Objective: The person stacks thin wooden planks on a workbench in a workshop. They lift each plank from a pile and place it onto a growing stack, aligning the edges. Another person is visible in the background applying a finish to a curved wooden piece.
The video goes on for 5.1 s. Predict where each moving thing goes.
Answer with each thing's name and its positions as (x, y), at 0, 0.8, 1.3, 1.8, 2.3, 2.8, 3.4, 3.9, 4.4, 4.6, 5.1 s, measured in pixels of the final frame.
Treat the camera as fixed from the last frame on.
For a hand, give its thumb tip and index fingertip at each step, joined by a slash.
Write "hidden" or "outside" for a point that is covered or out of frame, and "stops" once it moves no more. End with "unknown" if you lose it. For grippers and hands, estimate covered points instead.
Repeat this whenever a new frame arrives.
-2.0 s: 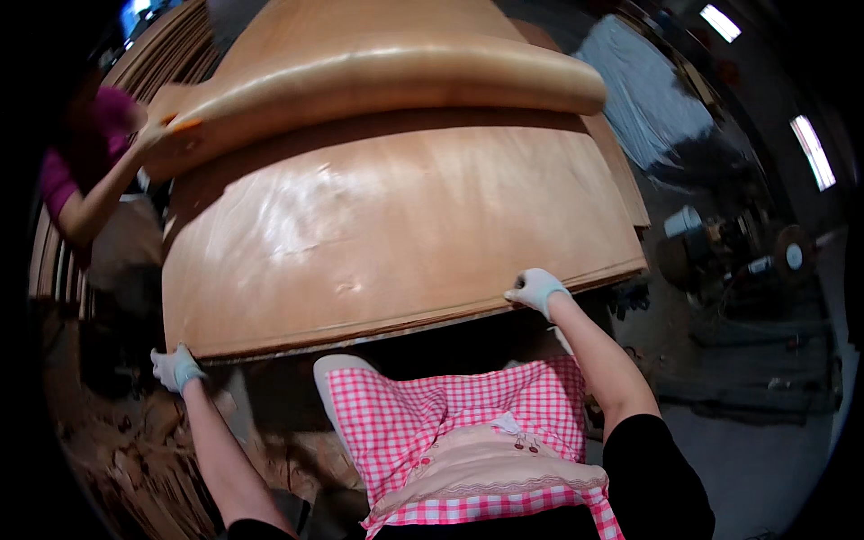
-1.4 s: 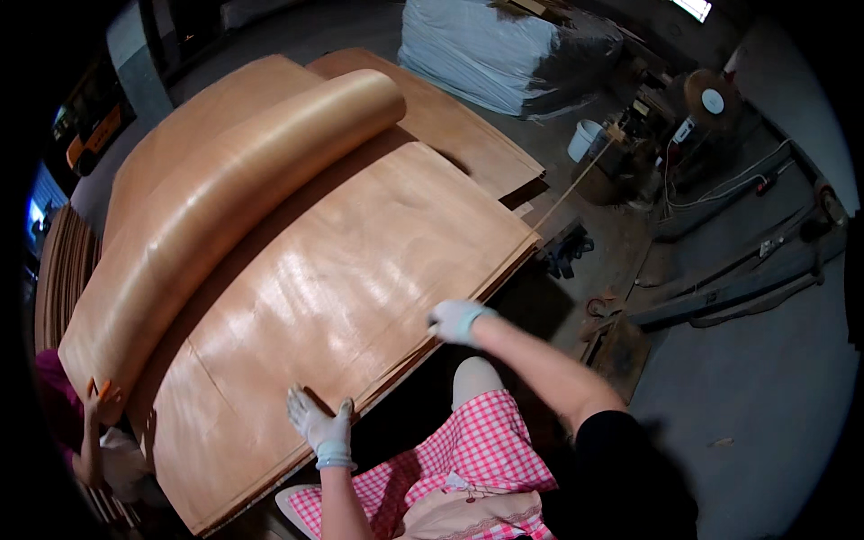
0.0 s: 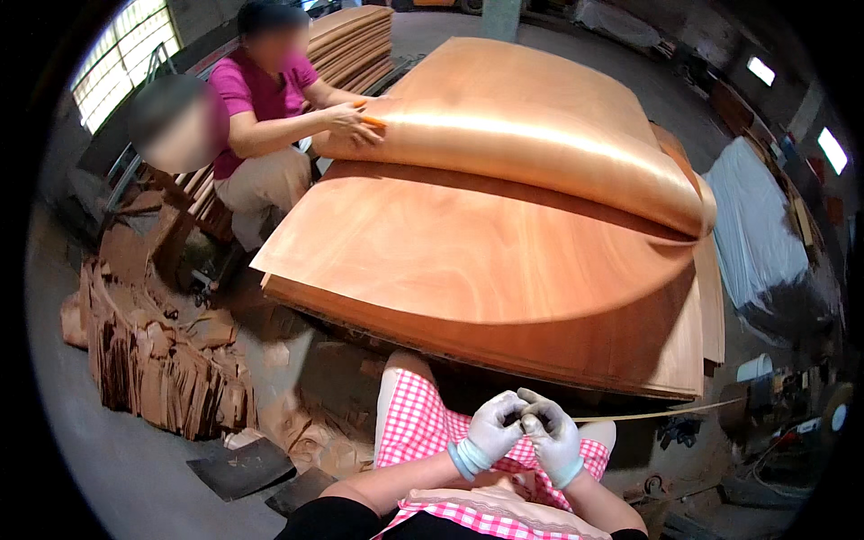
thin brown paper tape: (641, 416) (417, 336) (459, 351) (562, 372) (614, 385) (596, 384) (642, 415) (456, 354) (430, 345) (444, 349) (553, 373)
left hand: (528, 419)/(528, 412) (288, 285)/(285, 287) (281, 288)/(247, 283) (526, 365)/(510, 317) (500, 361)/(491, 309) (522, 363)/(512, 330) (535, 419)/(536, 410) (343, 309)/(337, 309) (289, 292)/(283, 292) (283, 291)/(275, 292) (519, 353)/(506, 313)
right hand: (522, 423)/(524, 403) (594, 377)/(601, 375) (590, 381)/(602, 383) (585, 380)/(589, 380) (691, 396)/(691, 393) (672, 394)/(674, 393) (529, 417)/(529, 409) (594, 386)/(595, 385) (588, 379)/(596, 379) (595, 382)/(605, 382) (576, 377)/(586, 379)

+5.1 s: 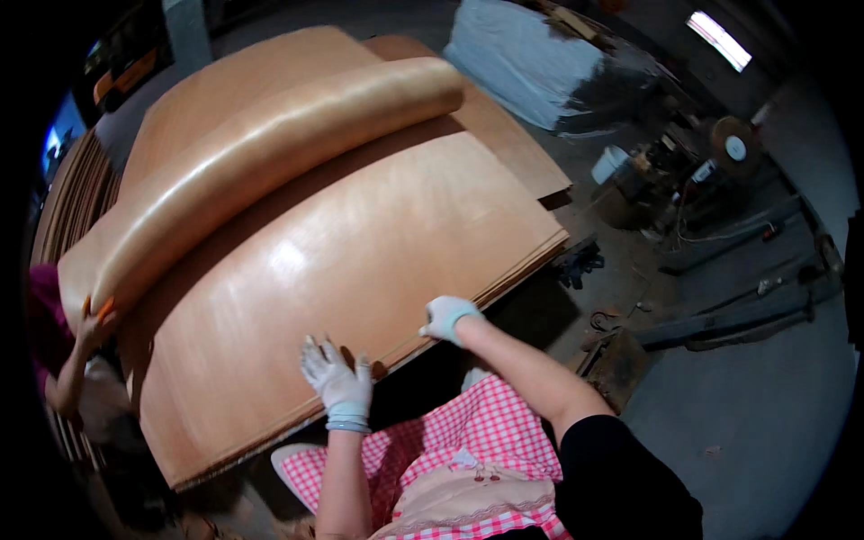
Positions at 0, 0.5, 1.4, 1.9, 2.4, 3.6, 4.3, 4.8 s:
thin brown paper tape: (398, 350) (471, 300) (516, 320) (294, 416) (287, 415) (475, 302) (524, 308) (345, 429)
left hand: (353, 361)/(311, 341) (365, 366)/(320, 337) (424, 407)/(413, 393) (213, 451)/(211, 456) (184, 463)/(184, 470) (361, 369)/(308, 339) (426, 402)/(414, 387) (323, 439)/(320, 439)
right hand: (423, 333)/(436, 323) (545, 250)/(544, 247) (414, 411)/(414, 404) (428, 337)/(430, 334) (437, 323)/(453, 314) (559, 246)/(558, 244) (420, 404)/(419, 398) (367, 423)/(362, 408)

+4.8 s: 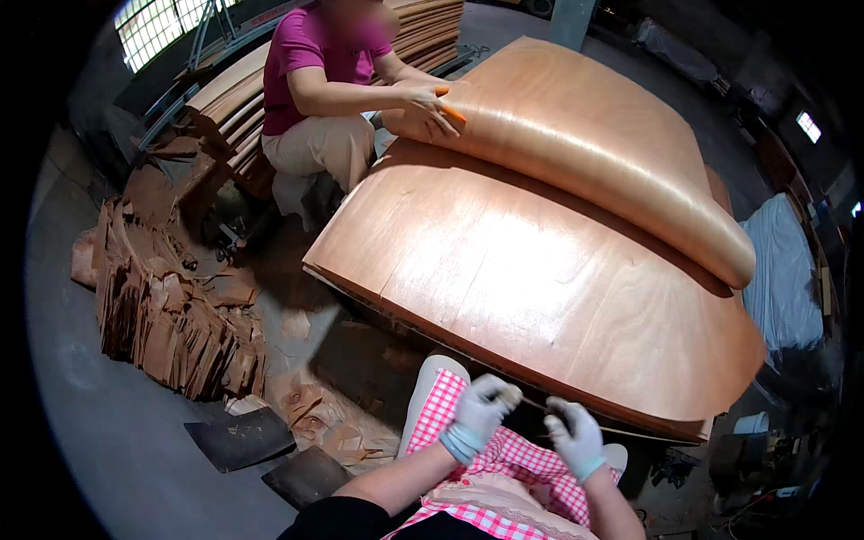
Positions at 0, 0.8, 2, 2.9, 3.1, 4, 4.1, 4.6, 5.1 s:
thin brown paper tape: (535, 405) (473, 347) (639, 420) (681, 448) (672, 450) (465, 345) (451, 334) (491, 356) (590, 399)
left hand: (511, 393)/(511, 392) (324, 257)/(316, 256) (549, 378)/(555, 331) (588, 443)/(596, 429) (569, 438)/(571, 429) (339, 262)/(335, 264) (327, 253)/(323, 253) (316, 256)/(303, 252) (571, 388)/(573, 342)
right hand: (554, 418)/(557, 406) (620, 413)/(625, 415) (694, 439)/(694, 437) (591, 439)/(590, 436) (570, 436)/(567, 426) (612, 412)/(617, 411) (593, 403)/(599, 403) (613, 407)/(621, 412) (600, 402)/(606, 406)

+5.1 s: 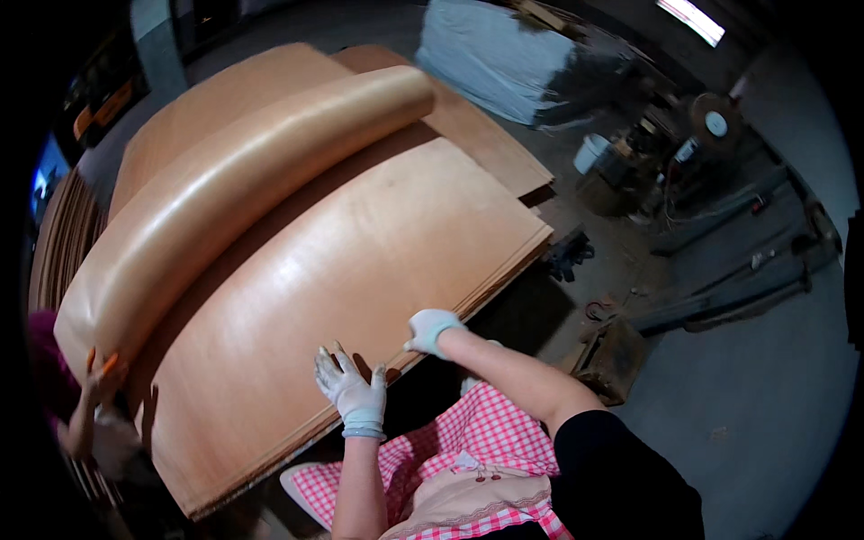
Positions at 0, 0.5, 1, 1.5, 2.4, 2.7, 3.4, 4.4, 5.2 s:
thin brown paper tape: (397, 356) (462, 304) (454, 315) (470, 358) (305, 426) (378, 369) (462, 303) (462, 363) (299, 430)
left hand: (372, 373)/(325, 351) (364, 383)/(311, 355) (366, 376)/(329, 357) (390, 433)/(385, 429) (193, 496)/(188, 504) (300, 398)/(257, 392) (368, 374)/(313, 353) (380, 432)/(372, 428) (199, 495)/(197, 497)
right hand: (408, 347)/(421, 336) (535, 241)/(533, 237) (524, 252)/(528, 250) (383, 442)/(373, 432) (438, 324)/(453, 311) (424, 333)/(439, 322) (537, 242)/(535, 241) (374, 447)/(366, 432) (444, 317)/(458, 305)

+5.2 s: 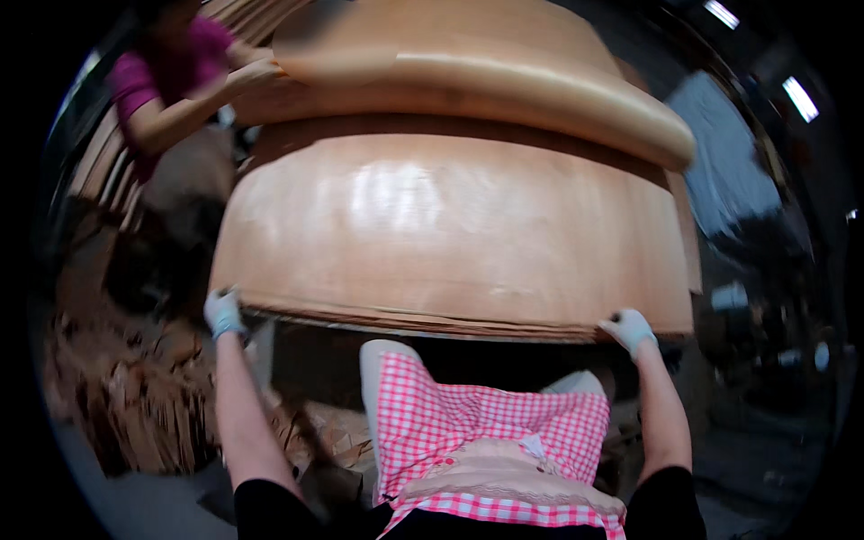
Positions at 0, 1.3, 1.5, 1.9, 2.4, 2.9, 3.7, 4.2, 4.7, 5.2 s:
thin brown paper tape: (416, 315) (622, 332) (602, 331) (677, 362) (506, 338) (376, 312) (490, 323) (606, 326) (591, 336) (669, 363)
left hand: (235, 287)/(229, 287) (527, 324)/(517, 272) (538, 321)/(525, 287) (563, 386)/(562, 372) (396, 316)/(393, 315) (231, 276)/(228, 281) (372, 274)/(350, 247) (521, 318)/(507, 267) (514, 322)/(500, 277) (580, 388)/(582, 367)
right hand: (600, 326)/(611, 326) (681, 332)/(684, 333) (673, 329)/(673, 331) (558, 386)/(555, 382) (598, 350)/(597, 347) (581, 327)/(587, 326) (566, 327)/(578, 326) (654, 328)/(649, 324) (681, 327)/(681, 330) (583, 373)/(579, 369)

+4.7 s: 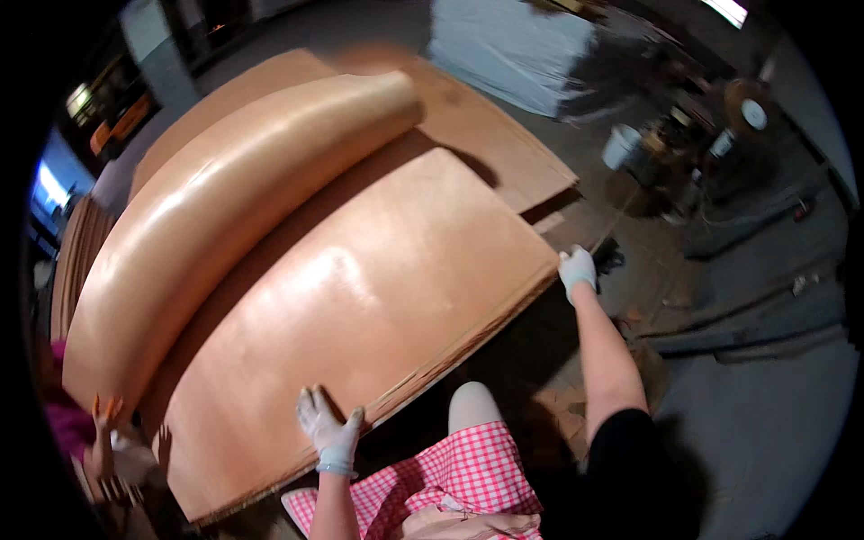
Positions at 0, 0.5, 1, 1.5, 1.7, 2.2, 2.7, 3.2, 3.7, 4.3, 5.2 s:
thin brown paper tape: (466, 344) (467, 398) (338, 471) (280, 464) (271, 466) (306, 446) (394, 383) (469, 334) (459, 342) (325, 454) (299, 446)
left hand: (355, 413)/(314, 390) (401, 465)/(383, 450) (323, 476)/(321, 478) (208, 493)/(210, 499) (203, 493)/(206, 498) (204, 501)/(196, 508) (373, 399)/(329, 375) (358, 413)/(319, 386) (350, 407)/(327, 390) (309, 459)/(306, 462) (203, 490)/(193, 496)
right hand: (557, 255)/(564, 254) (390, 453)/(389, 448) (354, 473)/(349, 459) (422, 370)/(429, 364) (404, 383)/(413, 375) (420, 367)/(439, 355) (413, 370)/(423, 360) (552, 263)/(554, 258) (522, 283)/(528, 278) (335, 458)/(329, 436) (425, 367)/(443, 351)

